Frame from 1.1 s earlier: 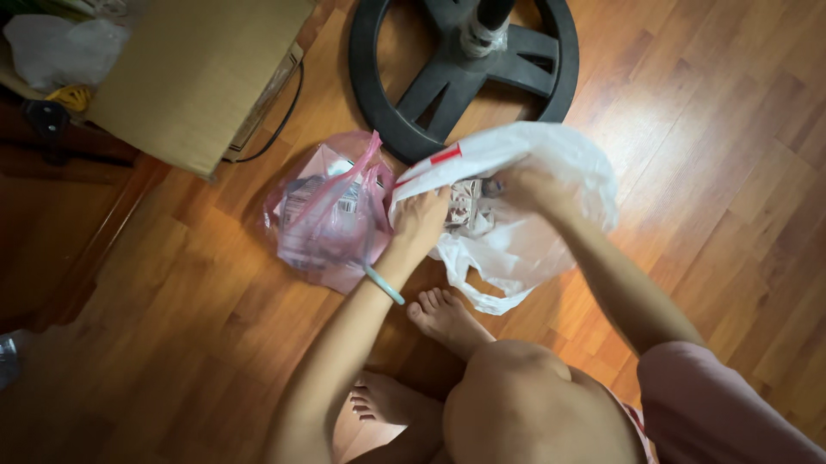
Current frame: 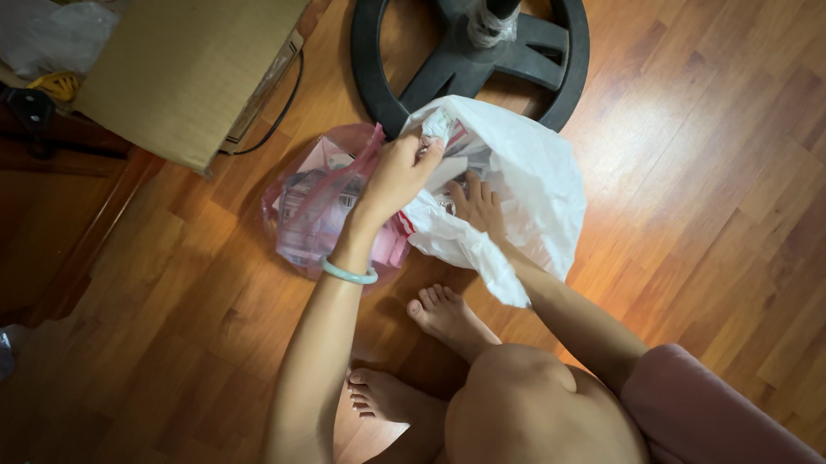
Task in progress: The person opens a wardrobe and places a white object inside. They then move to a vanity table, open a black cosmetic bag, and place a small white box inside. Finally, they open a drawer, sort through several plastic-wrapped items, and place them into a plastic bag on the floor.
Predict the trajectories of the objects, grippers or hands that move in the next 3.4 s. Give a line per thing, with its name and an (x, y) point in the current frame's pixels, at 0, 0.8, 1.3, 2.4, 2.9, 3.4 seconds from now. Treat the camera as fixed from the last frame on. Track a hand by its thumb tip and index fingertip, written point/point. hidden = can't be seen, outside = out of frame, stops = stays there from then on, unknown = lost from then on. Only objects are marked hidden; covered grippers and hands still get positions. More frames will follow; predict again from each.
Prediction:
white plastic bag with red print: (506, 193) (540, 204) stops
silver foil packets: hidden (530, 207) (515, 211) (5, 31) stops
small blue wrapped item: hidden hidden hidden (354, 59) (425, 143) hidden
left hand: (441, 145)/(427, 161) (523, 195)/(523, 198) (481, 180)/(490, 182) outside (384, 188)/(381, 180) (375, 182)/(371, 178)
right hand: (448, 212)/(452, 186) (538, 195)/(542, 181) (573, 194)/(551, 201) (379, 31)/(339, 16) (422, 129)/(421, 130) unknown

